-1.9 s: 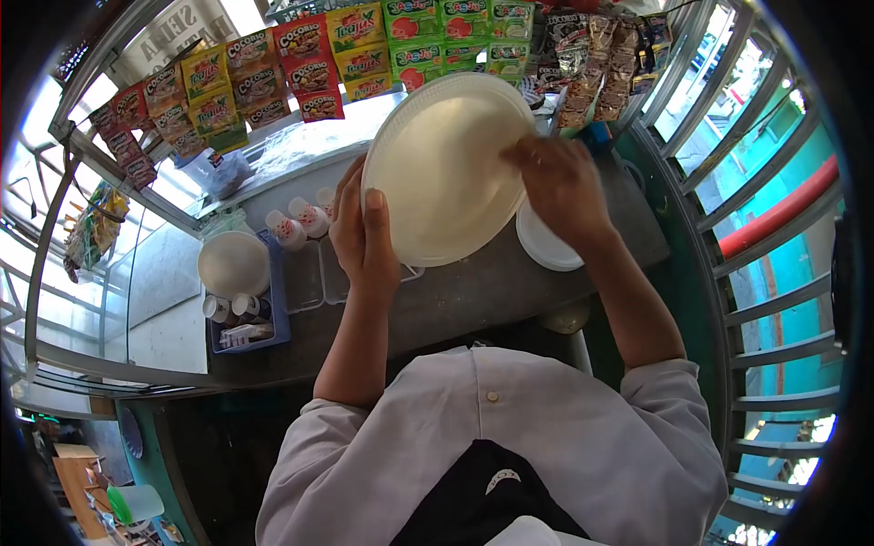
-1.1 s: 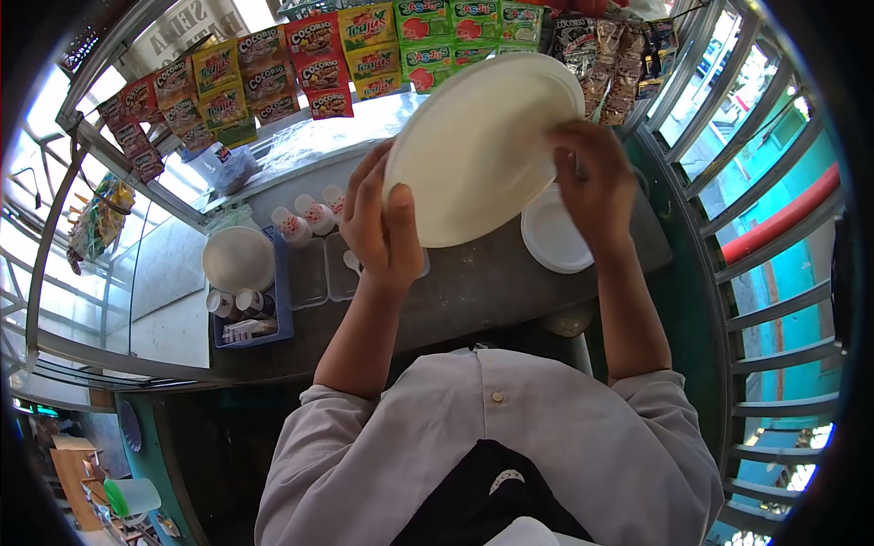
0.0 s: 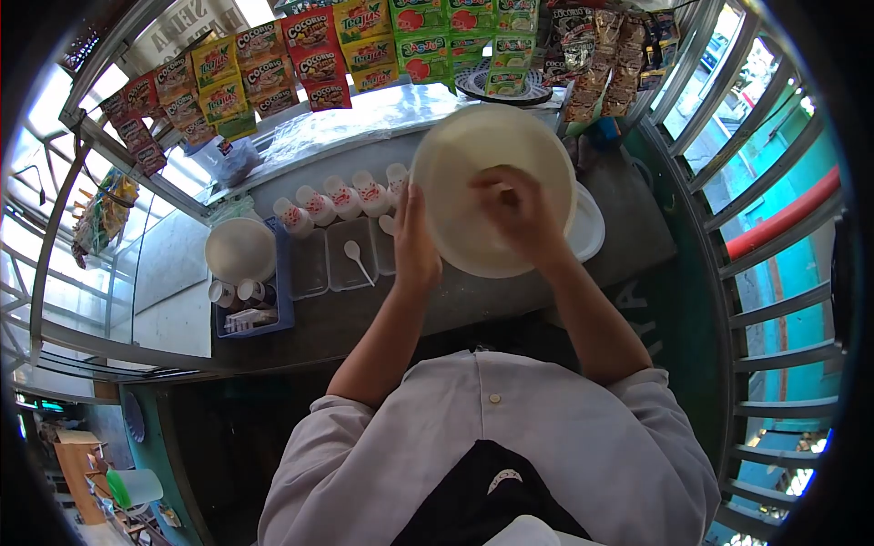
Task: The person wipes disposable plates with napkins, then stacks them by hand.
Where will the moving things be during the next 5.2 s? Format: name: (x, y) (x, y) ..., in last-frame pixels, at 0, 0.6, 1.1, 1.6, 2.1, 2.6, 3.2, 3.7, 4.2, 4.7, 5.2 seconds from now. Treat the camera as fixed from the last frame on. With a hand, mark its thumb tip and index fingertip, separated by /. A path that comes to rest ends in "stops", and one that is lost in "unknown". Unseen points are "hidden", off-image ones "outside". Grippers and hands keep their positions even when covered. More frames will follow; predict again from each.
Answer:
stack of white disposable plates: (489, 184) (482, 175) (466, 162) (471, 219) (400, 200) (418, 190) (479, 215) (469, 194) (478, 182) (467, 186) (479, 181)
white disposable plate: hidden hidden hidden (513, 229) (574, 178) (560, 216) (582, 228) stops
white paper napkin: (507, 198) (499, 258) (493, 258) (528, 166) (622, 227) (575, 251) (479, 160) (473, 142) hidden hidden hidden
left hand: (408, 188)/(428, 169) (461, 219)/(462, 166) (469, 215)/(462, 163) (448, 233)/(440, 185) (349, 207)/(339, 181) (346, 198)/(354, 177) (422, 194)/(431, 175) (390, 184)/(407, 163) (396, 191)/(402, 163) (385, 190)/(399, 159) (398, 177)/(407, 147)
right hand: (482, 192)/(477, 189) (474, 216)/(469, 211) (476, 218)/(472, 208) (533, 184)/(530, 186) (626, 200)/(618, 200) (577, 255)/(576, 242) (477, 173)/(466, 158) (479, 154)/(470, 138) (449, 255)/(426, 240) (496, 212)/(485, 207) (504, 197)/(488, 181)

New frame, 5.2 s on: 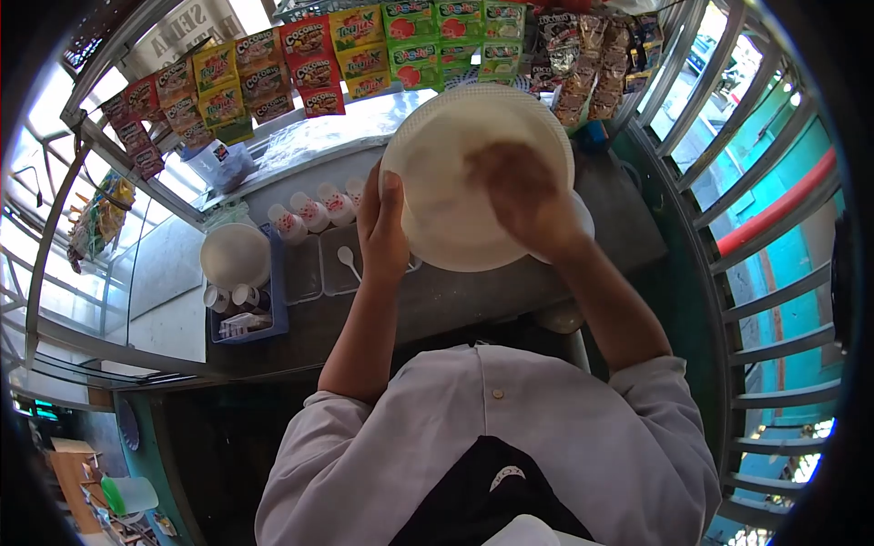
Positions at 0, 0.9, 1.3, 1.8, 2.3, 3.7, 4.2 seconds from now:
stack of white disposable plates: (468, 179) (438, 159) (460, 144) (504, 131) (489, 150) (454, 137) (459, 168)
white paper napkin: hidden hidden (478, 167) (488, 180) (504, 174) hidden (470, 117)
left hand: (391, 175)/(400, 148) (360, 176)/(366, 152) (411, 182)/(409, 143) (444, 173)/(447, 141) (428, 183)/(426, 150) (390, 187)/(386, 151) (401, 207)/(403, 177)
right hand: (493, 194)/(476, 179) (489, 181)/(478, 173) (487, 181)/(483, 176) (491, 191)/(493, 180) (513, 192)/(504, 182) (512, 155)/(497, 147) (476, 134)/(468, 112)

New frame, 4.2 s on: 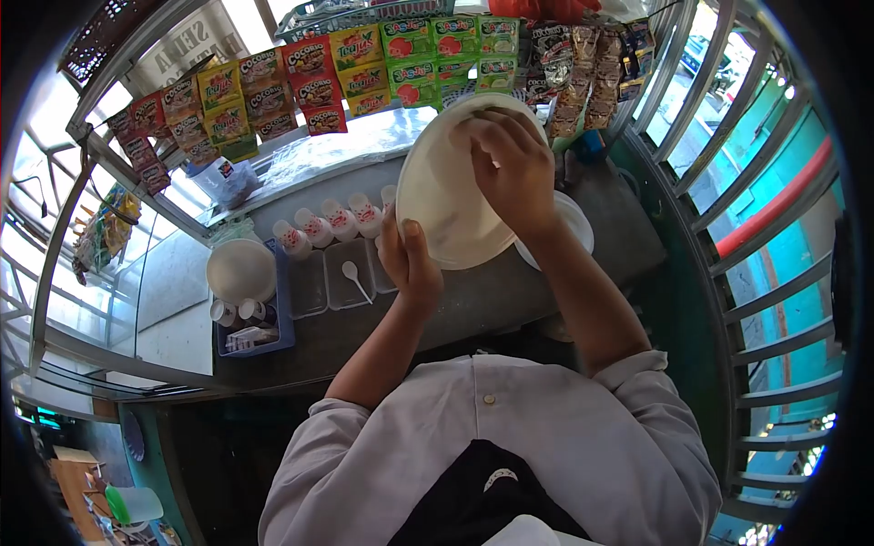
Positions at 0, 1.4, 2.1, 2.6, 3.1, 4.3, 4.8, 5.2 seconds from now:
stack of white disposable plates: (457, 184) (414, 163) (447, 170) (467, 163) (468, 141) (540, 119) (551, 126) (570, 127)
white paper napkin: (467, 135) hidden hidden (477, 231) (477, 181) (578, 178) (591, 185) (602, 189)
left hand: (404, 223)/(404, 194) (336, 217)/(339, 188) (381, 210)/(386, 183) (402, 193)/(405, 170) (461, 202)/(451, 165) (547, 172)/(545, 129) (559, 185)/(562, 140) (577, 186)/(581, 144)
right hand: (473, 151)/(465, 130) (479, 195)/(465, 169) (501, 168)/(493, 158) (476, 217)/(473, 209) (471, 170)/(456, 164) (555, 147)/(536, 150) (572, 154)/(552, 158) (589, 161)/(574, 161)

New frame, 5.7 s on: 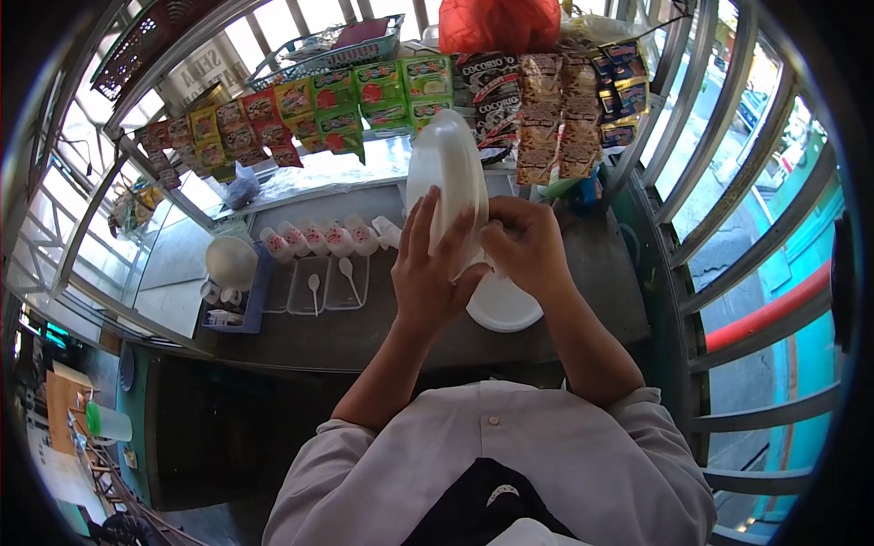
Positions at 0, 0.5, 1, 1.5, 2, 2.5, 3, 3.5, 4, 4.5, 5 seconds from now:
stack of white disposable plates: (444, 175) (439, 210) (357, 234) (370, 253) (406, 244) (388, 234) (372, 228) (369, 227) (365, 225) (371, 225) (378, 237)
white disposable plate: hidden (539, 197) (480, 238) (458, 273) stops
white paper napkin: (489, 259) hidden hidden hidden hidden (379, 281) (386, 272) (392, 262) (379, 281) (376, 281) (374, 290)
left hand: (479, 253)/(469, 208) (406, 231)/(388, 202) (306, 252)/(290, 233) (317, 271)/(313, 254) (337, 257)/(352, 239) (326, 247)/(330, 226) (299, 249)/(311, 225) (299, 250)/(307, 227) (297, 253)/(308, 229) (298, 252)/(312, 227) (308, 258)/(317, 234)
right hand: (482, 228)/(473, 217) (548, 213)/(539, 211) (553, 277)/(551, 273) (504, 254)/(498, 237) (396, 300)/(377, 295) (405, 297)/(389, 296) (422, 250)/(411, 243) (416, 279)/(399, 271) (397, 293)/(382, 293) (407, 285)/(389, 282) (396, 303)/(380, 301)

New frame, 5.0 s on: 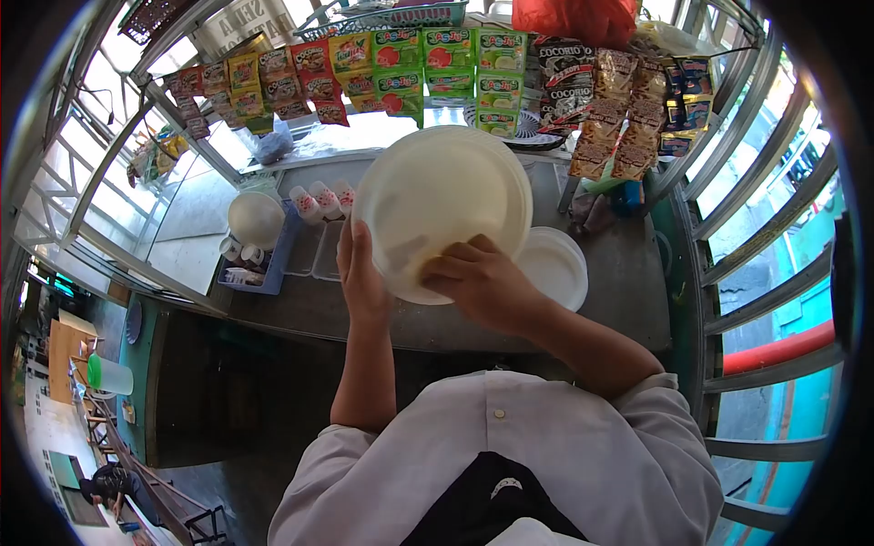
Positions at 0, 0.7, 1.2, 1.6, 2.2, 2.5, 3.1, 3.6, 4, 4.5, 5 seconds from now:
stack of white disposable plates: (442, 213) (430, 219) (456, 186) (435, 203) (455, 197) (452, 196) (426, 194) (410, 208) (431, 213) (470, 210) (481, 208)
white paper napkin: (427, 269) (436, 266) (452, 223) (465, 186) (454, 230) (473, 208) (467, 209) (462, 209) (441, 282) (482, 264) (508, 286)
left hand: (363, 227)/(372, 201) (344, 227)/(354, 197) (387, 222)/(387, 197) (382, 241)/(381, 214) (408, 232)/(405, 202) (393, 235)/(392, 207) (360, 225)/(365, 202) (337, 235)/(346, 212) (366, 236)/(373, 211) (460, 261)/(462, 219) (485, 266)/(486, 222)
right hand: (449, 285)/(433, 281) (464, 264)/(451, 253) (434, 250)/(417, 240) (480, 210)/(467, 203) (464, 241)/(452, 237) (483, 227)/(470, 221) (490, 205)/(478, 199) (480, 226)/(463, 218) (447, 274)/(435, 267) (483, 220)/(464, 217) (500, 238)/(478, 233)

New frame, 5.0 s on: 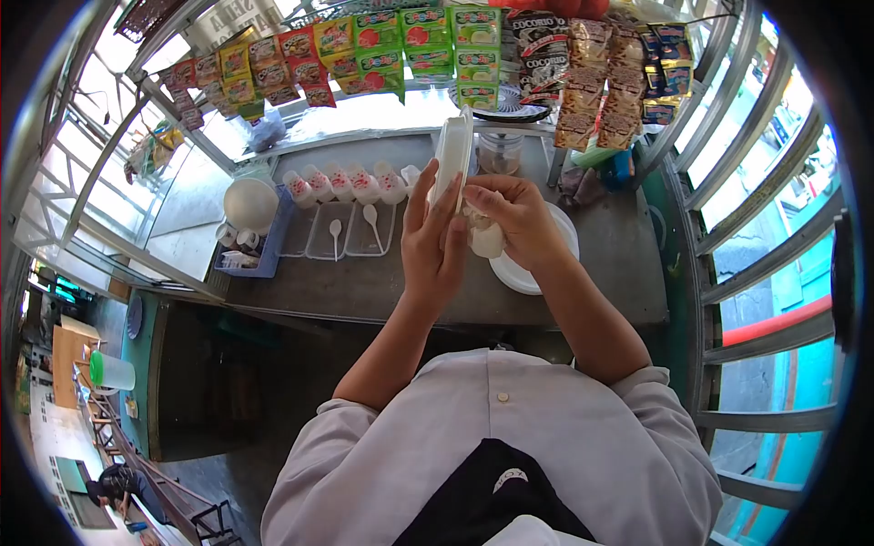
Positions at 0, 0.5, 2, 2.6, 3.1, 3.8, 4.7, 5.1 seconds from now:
stack of white disposable plates: (452, 161) (513, 152) (483, 193) (387, 187) (396, 182) (413, 177) (322, 170) (311, 169)
white disposable plate: hidden hidden (518, 205) (550, 199) (533, 243) (527, 238) stops
white paper napkin: (485, 238) (531, 234) hidden (608, 241) hidden hidden hidden (330, 216)
left hand: (460, 216)/(458, 174) (515, 212)/(521, 174) (471, 207)/(456, 172) (326, 196)/(333, 183) (328, 192)/(336, 177) (347, 190)/(361, 175) (274, 178)/(294, 161) (256, 174)/(279, 158)
right hand: (473, 189)/(453, 187) (526, 178)/(509, 175) (524, 190)/(517, 188) (606, 201)/(598, 205) (531, 283)/(539, 281) (389, 222)/(367, 210) (359, 196)/(340, 185) (346, 234)/(332, 221)

